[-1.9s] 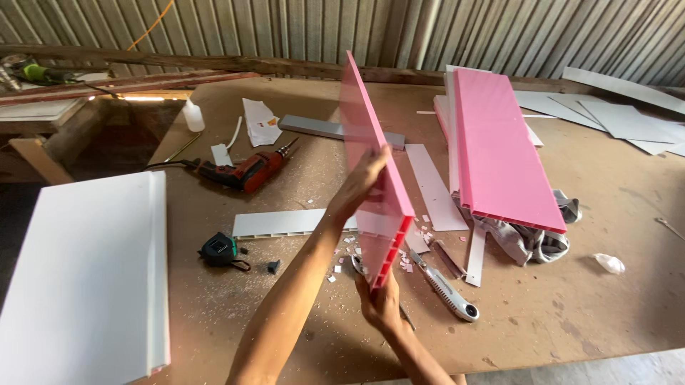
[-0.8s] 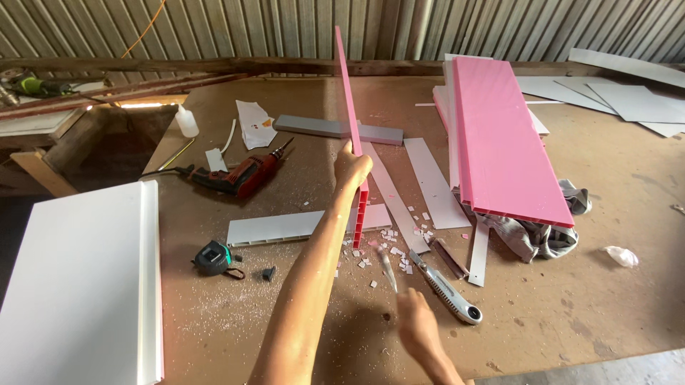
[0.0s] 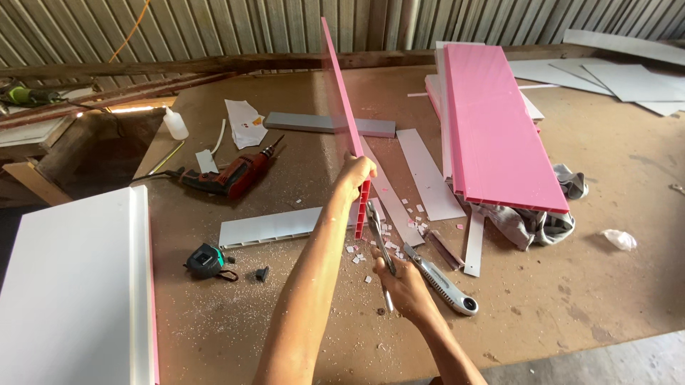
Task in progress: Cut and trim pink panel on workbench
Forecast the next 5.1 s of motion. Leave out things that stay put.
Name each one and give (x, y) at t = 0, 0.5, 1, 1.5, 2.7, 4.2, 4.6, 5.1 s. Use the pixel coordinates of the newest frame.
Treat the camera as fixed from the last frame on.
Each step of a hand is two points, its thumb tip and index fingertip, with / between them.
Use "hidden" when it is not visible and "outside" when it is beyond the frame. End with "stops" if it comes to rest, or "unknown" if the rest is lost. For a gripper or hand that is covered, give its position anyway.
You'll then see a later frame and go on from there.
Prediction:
metal pliers: (382, 251) (369, 238) (360, 234) (349, 224) (373, 228) (369, 281) (366, 288) (367, 298)
left hand: (373, 177)/(363, 158) (372, 175)/(352, 159) (376, 178)/(355, 161) (377, 175)/(357, 160) (377, 174)/(358, 158) (369, 174)/(360, 160) (371, 172)/(358, 157) (367, 139)/(353, 150)
right hand: (375, 259)/(372, 249) (371, 253)/(368, 256) (366, 235)/(370, 251) (366, 234)/(362, 262) (380, 243)/(383, 250) (368, 292)/(379, 301) (359, 302)/(379, 296) (404, 269)/(429, 249)

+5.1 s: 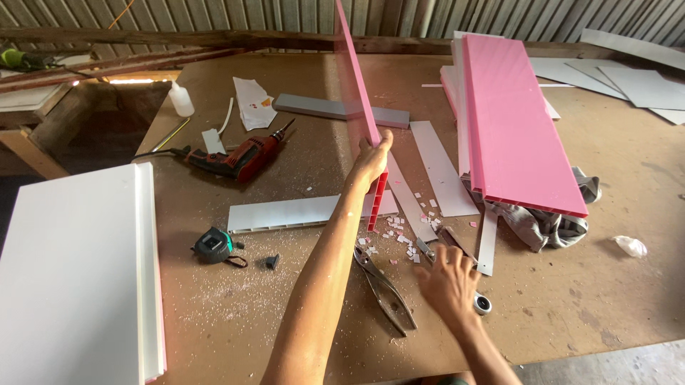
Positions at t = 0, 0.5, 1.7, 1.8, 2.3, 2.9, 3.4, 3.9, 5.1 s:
silver utility knife: (457, 280) (461, 264) (441, 153) (438, 152) (438, 146) (445, 145) (452, 145) (445, 143) (430, 143)
left hand: (388, 129)/(369, 139) (386, 140)/(372, 141) (405, 142)/(366, 142) (407, 140)/(369, 141) (412, 145)/(375, 143) (419, 145)/(378, 145) (416, 149)/(378, 144) (417, 147)/(378, 146) (405, 155)/(372, 145)
right hand: (414, 263)/(439, 245) (444, 261)/(452, 259) (419, 182)/(398, 172) (414, 180)/(399, 177) (417, 177)/(406, 175) (422, 179)/(418, 179) (427, 180)/(427, 183) (422, 181)/(426, 186) (411, 175)/(410, 180)

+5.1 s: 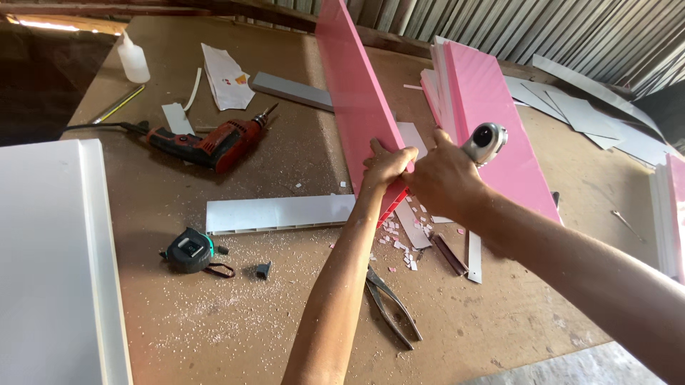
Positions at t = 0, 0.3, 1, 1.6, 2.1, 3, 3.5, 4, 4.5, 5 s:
silver utility knife: (469, 154) (479, 176) (470, 165) (475, 170) (472, 167) (477, 170) (445, 272) (404, 249) (397, 247) (395, 247)
right hand: (432, 183)/(429, 187) (433, 193)/(421, 179) (431, 187)/(430, 190) (429, 181)/(437, 192) (424, 188)/(431, 187) (431, 200)/(420, 188) (430, 234)/(427, 209) (405, 212)/(398, 193) (405, 204)/(397, 189) (402, 200)/(394, 189)

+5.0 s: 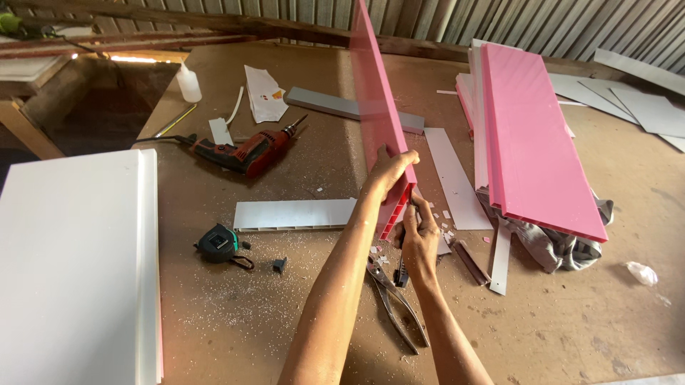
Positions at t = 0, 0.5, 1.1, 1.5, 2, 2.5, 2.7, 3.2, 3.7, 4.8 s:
silver utility knife: (405, 251) (404, 242) (393, 235) (398, 235) (395, 225) (390, 220) (393, 227) (397, 232) stops
left hand: (424, 161)/(387, 148) (404, 156)/(382, 146) (395, 160)/(376, 158) (394, 161)/(377, 147) (400, 154)/(378, 134) (388, 147)/(371, 141) (389, 148)/(371, 144) (396, 152)/(376, 139) (395, 158)/(382, 138) (395, 150)/(374, 143)
right hand: (411, 205)/(405, 194) (408, 211)/(401, 188) (398, 208)/(394, 184) (398, 210)/(395, 183) (393, 209)/(396, 182) (389, 211)/(401, 186) (393, 211)/(401, 186) (398, 212)/(399, 184) (402, 210)/(400, 185) (405, 210)/(397, 182)

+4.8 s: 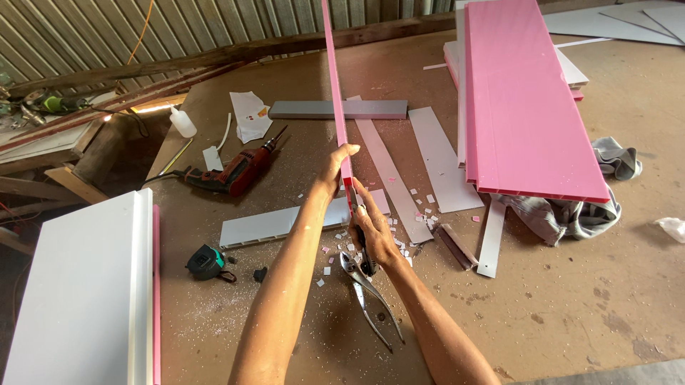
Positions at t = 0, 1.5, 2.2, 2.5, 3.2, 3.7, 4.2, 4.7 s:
pink hollow plastic panel: (338, 109) (341, 109) (343, 108) (342, 106) (342, 109) (336, 116) (330, 116) (321, 122)
silver utility knife: (361, 235) (359, 237) (361, 225) (361, 230) (358, 233) (356, 240) (342, 241) (398, 241)
left hand: (359, 146)/(348, 142) (362, 149)/(355, 154) (363, 144)/(358, 148) (362, 148)/(357, 153) (368, 148)/(355, 141) (371, 147)/(359, 143) (362, 138)/(344, 137) (359, 142)/(345, 131)
right hand: (360, 208)/(353, 180) (361, 211)/(356, 181) (353, 211)/(358, 183) (358, 211)/(358, 184) (359, 211)/(363, 184) (365, 209)/(366, 186) (361, 205)/(362, 183) (391, 243)/(397, 220)

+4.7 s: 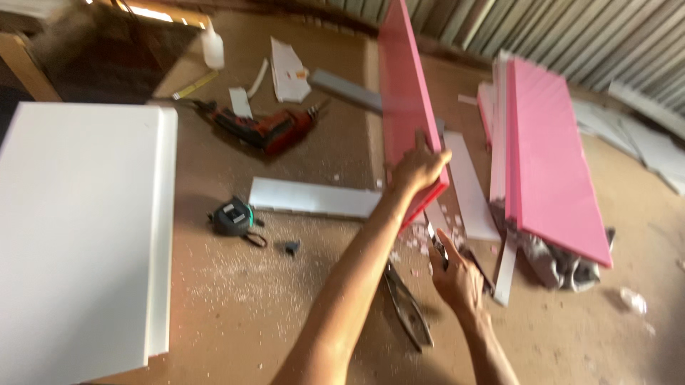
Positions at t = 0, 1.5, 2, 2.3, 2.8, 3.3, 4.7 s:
pink hollow plastic panel: (409, 118) (423, 116) (417, 112) (416, 113) (416, 112) (415, 116) (415, 110)
silver utility knife: (443, 253) (488, 310) stops
small black plastic piece: hidden (425, 237) (440, 206) (444, 202) (447, 194) (441, 190) hidden
left hand: (452, 153)/(420, 134) (449, 152)/(423, 123) (444, 153)/(420, 123) (444, 154)/(421, 123) (442, 154)/(419, 122) (448, 150)/(420, 123) (416, 183)/(411, 168)
right hand: (427, 252)/(434, 233) (433, 230)/(425, 225) (439, 211)/(445, 200) (436, 205)/(441, 195) (446, 198)/(453, 196) (441, 194)/(439, 191) (437, 181)/(434, 187)

